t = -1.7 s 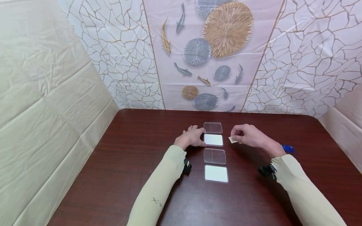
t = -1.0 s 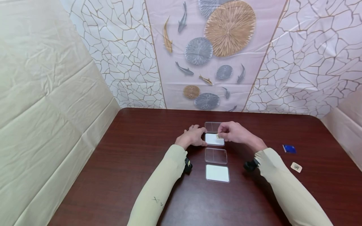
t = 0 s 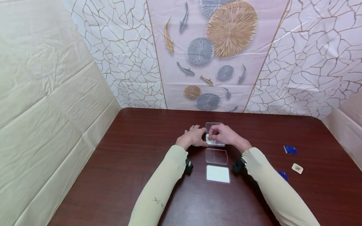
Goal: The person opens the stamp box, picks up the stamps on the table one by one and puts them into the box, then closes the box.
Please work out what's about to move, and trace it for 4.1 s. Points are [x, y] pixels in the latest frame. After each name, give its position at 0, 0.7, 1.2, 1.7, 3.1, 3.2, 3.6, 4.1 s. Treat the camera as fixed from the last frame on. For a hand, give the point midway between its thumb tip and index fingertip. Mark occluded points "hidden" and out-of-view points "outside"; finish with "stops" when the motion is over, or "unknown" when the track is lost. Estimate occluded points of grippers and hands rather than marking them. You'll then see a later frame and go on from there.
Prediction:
right hand: [213, 137] [214, 136] [220, 133] [231, 136] [249, 145] [251, 145] [254, 145] [259, 146]

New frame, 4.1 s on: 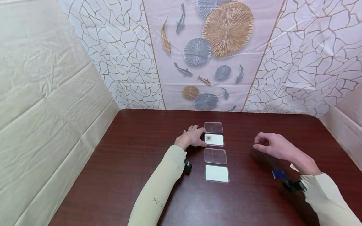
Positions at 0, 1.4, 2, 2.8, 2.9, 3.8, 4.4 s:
right hand: [257, 146] [281, 154] [292, 162] [296, 165] [296, 165] [294, 163] [289, 160]

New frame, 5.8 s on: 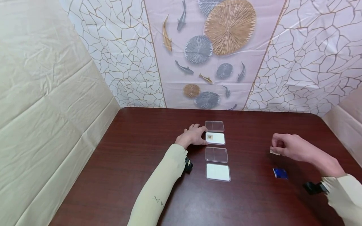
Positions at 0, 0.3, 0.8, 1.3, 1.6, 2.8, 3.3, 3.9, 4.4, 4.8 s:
small beige stamp: [275, 151] [272, 150] [267, 147] [262, 145] [259, 144] [243, 138] [237, 137] [231, 137] [228, 137] [224, 137]
right hand: [275, 149] [272, 148] [267, 146] [263, 144] [260, 142] [244, 136] [239, 135] [233, 134] [229, 135] [227, 135]

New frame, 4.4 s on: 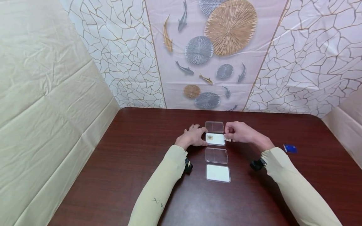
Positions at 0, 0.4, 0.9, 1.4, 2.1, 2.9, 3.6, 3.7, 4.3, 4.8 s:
small beige stamp: [228, 137] [225, 138] [221, 137] stops
left hand: [211, 137] [211, 137] [211, 137] [211, 137] [210, 137] [210, 142] [213, 152] [213, 153] [215, 160] [215, 161]
right hand: [230, 135] [227, 136] [223, 136] [221, 136] [220, 136] [232, 136] [244, 137] [246, 137] [258, 137] [269, 136]

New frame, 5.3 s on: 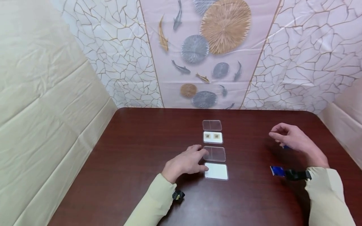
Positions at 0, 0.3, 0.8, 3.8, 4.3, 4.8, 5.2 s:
blue stamp: [286, 147] [286, 147] [286, 147] hidden hidden [284, 142] [282, 139]
left hand: [211, 161] [210, 164] [211, 170] stops
right hand: [271, 133] [276, 134] [283, 136] unknown

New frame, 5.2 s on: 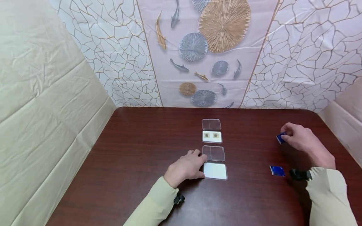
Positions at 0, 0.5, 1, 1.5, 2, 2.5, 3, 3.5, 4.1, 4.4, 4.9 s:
blue stamp: [282, 138] [277, 138] [273, 137] [270, 137] [263, 139] [256, 141] [251, 143] [243, 148] [233, 154] [227, 158] [218, 165]
right hand: [284, 134] [278, 133] [273, 132] [271, 132] [264, 134] [256, 136] [251, 139] [243, 144] [233, 149] [228, 153] [219, 162]

